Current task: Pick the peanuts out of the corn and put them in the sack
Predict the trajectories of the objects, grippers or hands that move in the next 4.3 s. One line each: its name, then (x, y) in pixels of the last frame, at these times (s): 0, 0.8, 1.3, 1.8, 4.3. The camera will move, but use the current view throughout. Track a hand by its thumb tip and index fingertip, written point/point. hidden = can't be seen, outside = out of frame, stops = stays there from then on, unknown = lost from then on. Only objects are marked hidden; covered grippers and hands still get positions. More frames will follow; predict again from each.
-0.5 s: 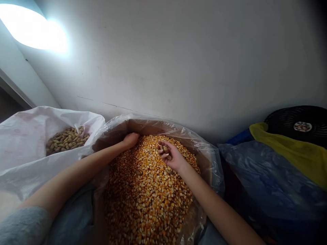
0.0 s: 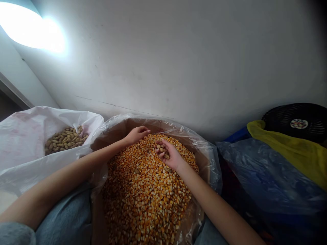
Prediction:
left hand: (149, 133)/(149, 134) (138, 149)/(141, 147) (153, 137)/(155, 136) (149, 151)/(149, 149) (120, 153)/(120, 153)

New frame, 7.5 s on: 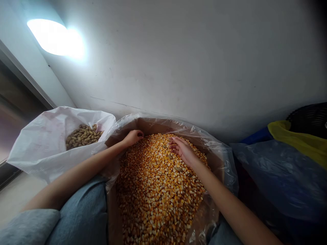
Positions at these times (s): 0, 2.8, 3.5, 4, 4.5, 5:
right hand: (173, 140)/(170, 139) (163, 147)/(160, 149) (165, 147)/(160, 145) (165, 146)/(161, 144) (164, 146)/(160, 145) (158, 149)/(155, 150)

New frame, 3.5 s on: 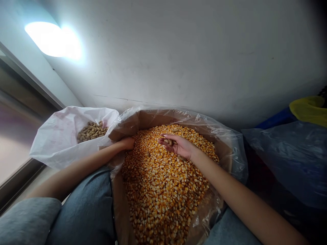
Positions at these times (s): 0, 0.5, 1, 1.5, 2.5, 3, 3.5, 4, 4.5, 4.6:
handful of peanuts in shells: (169, 142) (169, 142) (168, 143) (162, 146) (165, 142) (167, 139) (176, 131) (180, 129) stops
left hand: (135, 147)/(134, 148) (141, 144)/(138, 147) (152, 151)/(147, 154) (153, 141)/(159, 133) unknown
right hand: (166, 137)/(162, 135) (167, 136)/(162, 135) (166, 136)/(161, 136) (160, 139)/(156, 141) (164, 135)/(161, 138) (165, 133)/(163, 136) (176, 125)/(173, 126) (181, 123)/(177, 123) stops

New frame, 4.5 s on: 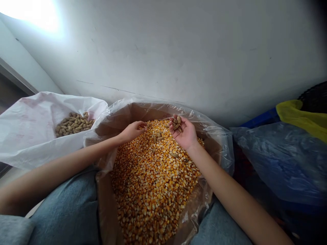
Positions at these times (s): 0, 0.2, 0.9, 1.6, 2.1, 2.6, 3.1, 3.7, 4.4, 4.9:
handful of peanuts in shells: (177, 124) (176, 126) (168, 131) (170, 131) (172, 129) (172, 130) (171, 131) (172, 130) (168, 132) (169, 132)
left hand: (149, 130)/(149, 127) (156, 138)/(152, 137) (151, 123)/(149, 123) (164, 127)/(163, 125) (161, 134)/(160, 133) (163, 127)/(160, 129) (171, 126)/(169, 122) (160, 147)/(156, 147) (164, 130)/(161, 125) (169, 128)/(169, 120)
right hand: (180, 119)/(176, 116) (179, 119)/(174, 117) (170, 123)/(166, 122) (174, 123)/(171, 122) (175, 123)/(172, 121) (174, 123)/(170, 122) (172, 123)/(169, 123) (174, 123)/(171, 123) (169, 125)/(167, 125) (168, 125)/(167, 125)

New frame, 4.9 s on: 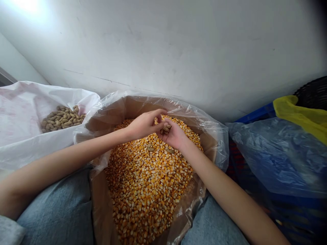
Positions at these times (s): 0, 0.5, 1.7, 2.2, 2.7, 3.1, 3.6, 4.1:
handful of peanuts in shells: (166, 128) (169, 124) (168, 126) (168, 126) (170, 126) (174, 126) (177, 125) (189, 120)
left hand: (165, 124)/(166, 115) (152, 146)/(147, 145) (148, 150)/(146, 151) (161, 124)/(158, 122) (153, 141)/(147, 140) (177, 133)/(174, 128) (177, 130)/(174, 126) (166, 121)/(165, 120)
right hand: (164, 120)/(163, 121) (172, 117)/(168, 117) (171, 118)/(167, 118) (171, 118)/(168, 118) (173, 118)/(169, 117) (174, 116)/(171, 117) (178, 116)/(175, 116) (197, 114)/(194, 111)

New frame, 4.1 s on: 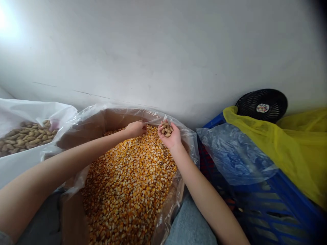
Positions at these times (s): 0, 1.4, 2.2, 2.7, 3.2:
handful of peanuts in shells: (166, 130) (170, 130) (174, 129) stops
left hand: (147, 131)/(146, 131) (161, 119)/(160, 116) (162, 124)/(161, 123) (160, 130)/(157, 130) (161, 129)/(158, 128)
right hand: (171, 124)/(168, 122) (174, 124)/(171, 122) (178, 124)/(176, 122) stops

